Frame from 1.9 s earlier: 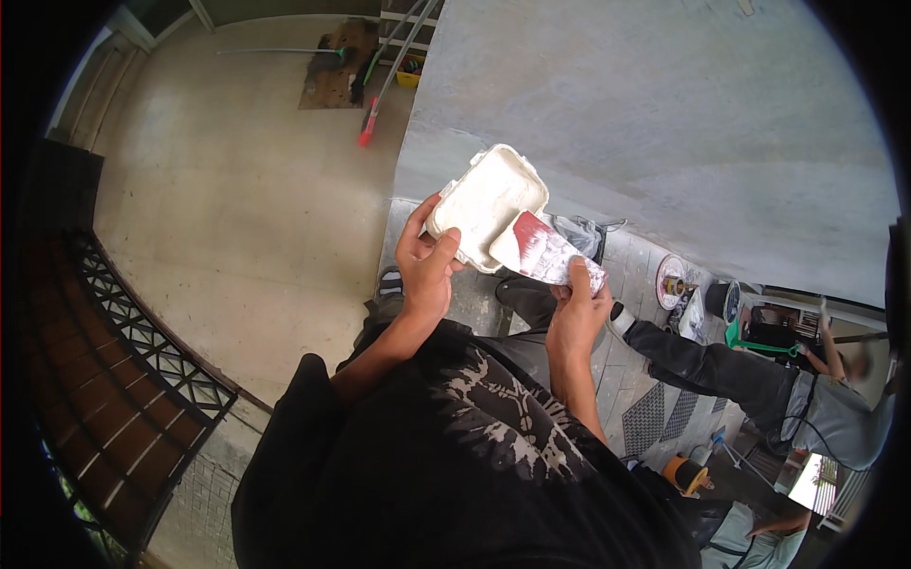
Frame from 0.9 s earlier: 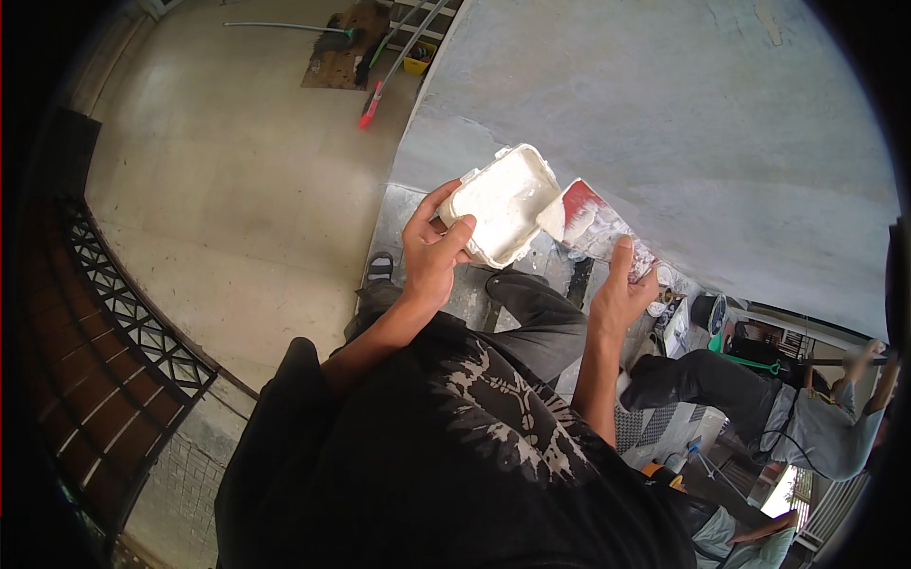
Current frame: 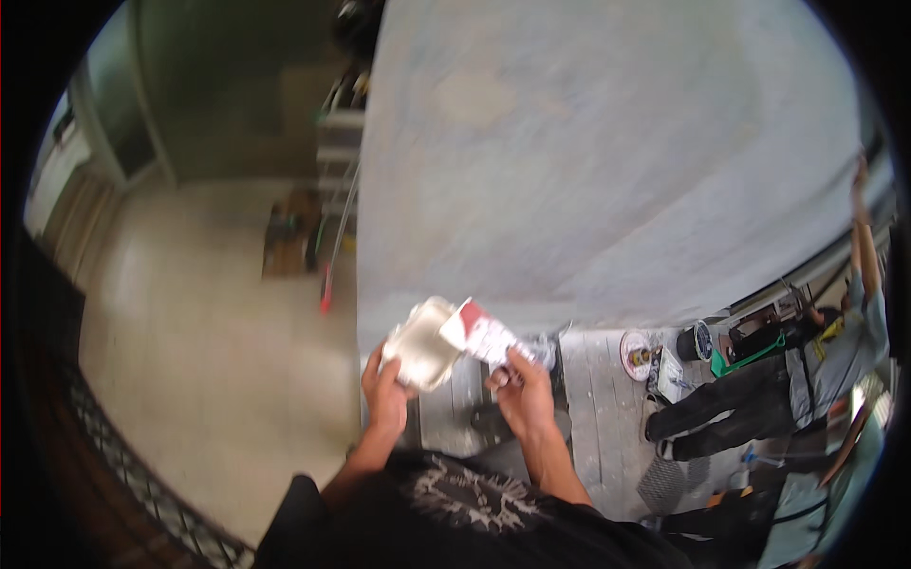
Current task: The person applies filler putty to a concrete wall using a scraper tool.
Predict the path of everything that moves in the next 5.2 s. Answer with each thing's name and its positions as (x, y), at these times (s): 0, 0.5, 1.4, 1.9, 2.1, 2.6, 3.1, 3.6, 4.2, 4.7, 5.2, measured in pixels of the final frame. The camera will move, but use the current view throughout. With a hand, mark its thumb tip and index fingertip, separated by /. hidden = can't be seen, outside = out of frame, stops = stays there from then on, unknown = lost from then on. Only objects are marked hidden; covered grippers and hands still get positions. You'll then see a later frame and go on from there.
white plastic putty container: (426, 343) (405, 339) (346, 337) (354, 344) (350, 343) (352, 341) (347, 344) (354, 345) (360, 339) (397, 350) (476, 379)
red putty scraper: (487, 336) (680, 166) (745, 52) (765, 42) (746, 77) (735, 61) (736, 52) (743, 29) (811, 95) (774, 52) (723, 66)
left hand: (397, 359)/(392, 337) (368, 358)/(369, 336) (313, 364)/(319, 340) (322, 369)/(325, 345) (319, 369)/(323, 345) (319, 366)/(325, 342) (317, 369)/(323, 344) (322, 372)/(325, 348) (323, 361)/(333, 338) (369, 382)/(364, 349) (453, 431)/(432, 389)
right hand: (514, 348)/(511, 352) (701, 210)/(692, 204) (748, 89)/(740, 67) (762, 67)/(755, 52) (755, 109)/(747, 97) (735, 89)/(728, 71) (745, 83)/(729, 66) (744, 59)/(736, 46) (816, 110)/(814, 102) (778, 80)/(767, 67) (717, 94)/(717, 75)

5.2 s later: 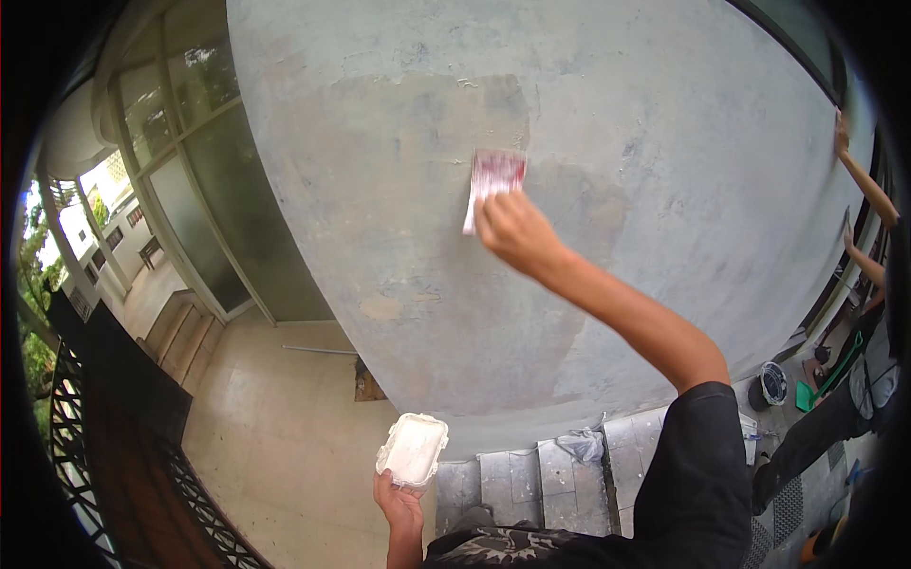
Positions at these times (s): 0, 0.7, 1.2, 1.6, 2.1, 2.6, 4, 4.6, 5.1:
red putty scraper: (494, 188) (487, 262) (453, 185) (500, 134) (539, 200) (555, 204) (521, 101) (542, 175) (562, 211)
right hand: (500, 216)/(488, 203) (496, 264)/(493, 258) (463, 206)/(453, 197) (506, 171)/(495, 158) (551, 222)/(542, 206) (564, 223)/(556, 210) (537, 122)/(534, 120) (568, 198)/(547, 183) (581, 217)/(565, 203)

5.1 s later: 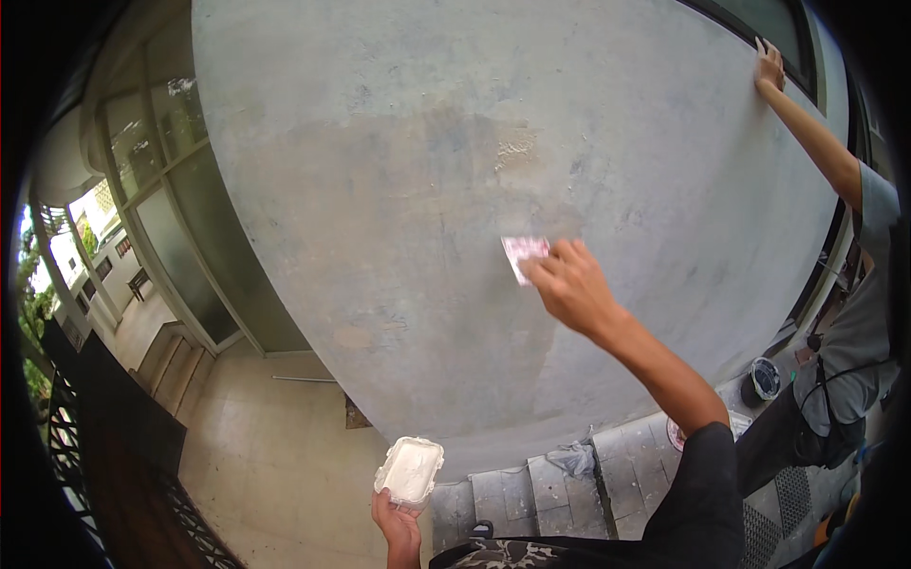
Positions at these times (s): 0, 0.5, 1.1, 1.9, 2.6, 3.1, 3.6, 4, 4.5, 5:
red putty scraper: (525, 259) (513, 224) (523, 231) (543, 149) (521, 243) (513, 263) (511, 214) (571, 142) (562, 173) (577, 198)
right hand: (544, 263)/(528, 251) (531, 234)/(515, 229) (540, 237)/(524, 230) (556, 182)/(542, 174) (533, 253)/(517, 247) (526, 279)/(514, 269) (518, 231)/(509, 223) (583, 177)/(570, 163) (585, 201)/(569, 187) (598, 218)/(586, 209)

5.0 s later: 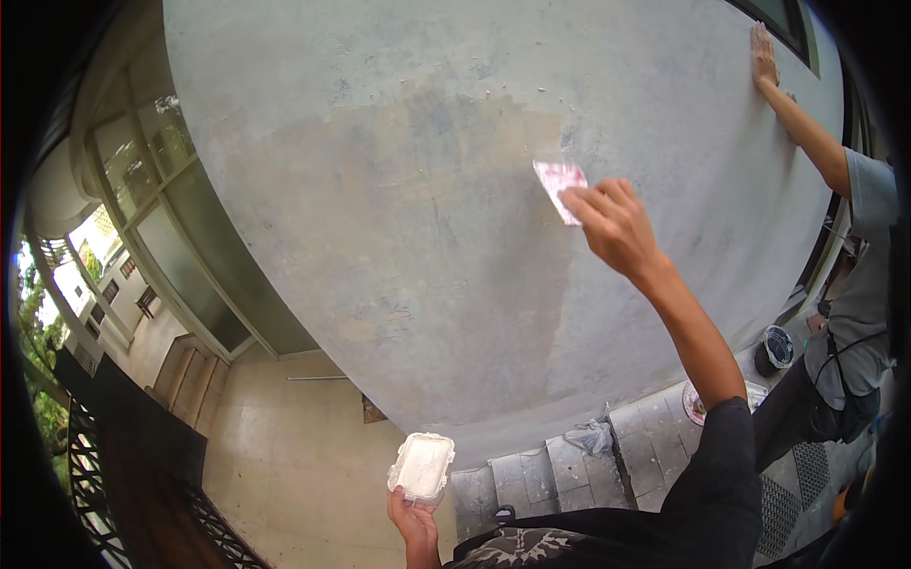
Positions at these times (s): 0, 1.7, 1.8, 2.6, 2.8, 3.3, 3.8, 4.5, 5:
white plastic putty container: (421, 468) (426, 466) (425, 467) (429, 460) (427, 463) (427, 462) (435, 457) (463, 466) (475, 455)
red putty scraper: (562, 189) (527, 121) (516, 104) (521, 166) (546, 238) (568, 293) (514, 393) (498, 443) (506, 448)
left hand: (396, 489)/(402, 473) (396, 486)/(404, 470) (396, 484)/(404, 468) (400, 485)/(406, 463) (401, 489)/(407, 469) (399, 485)/(404, 467) (414, 484)/(406, 464) (434, 477)/(434, 446) (445, 464)/(449, 438)
right hand: (586, 208)/(572, 200) (556, 152)/(537, 138) (549, 127)/(528, 111) (545, 193)/(521, 182) (570, 256)/(554, 244) (585, 308)/(570, 295) (539, 380)/(535, 389) (510, 437)/(514, 428) (520, 438)/(532, 444)

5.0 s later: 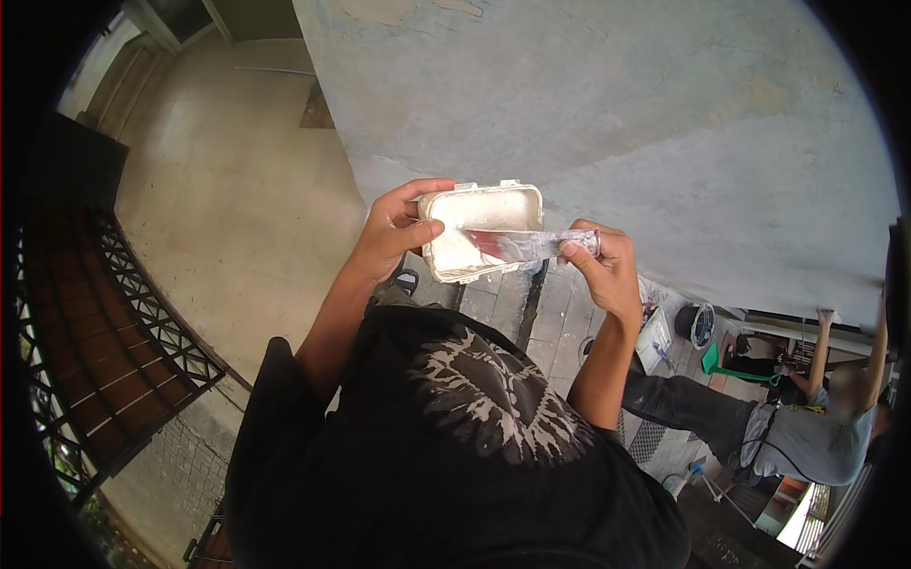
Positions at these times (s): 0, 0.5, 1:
white plastic putty container: (481, 230) (507, 226) (512, 217)
left hand: (439, 227)/(451, 188) (482, 229)/(482, 194) (493, 231)/(482, 193)
right hand: (561, 244)/(563, 259) (563, 257)/(550, 272) (557, 266)/(549, 279)

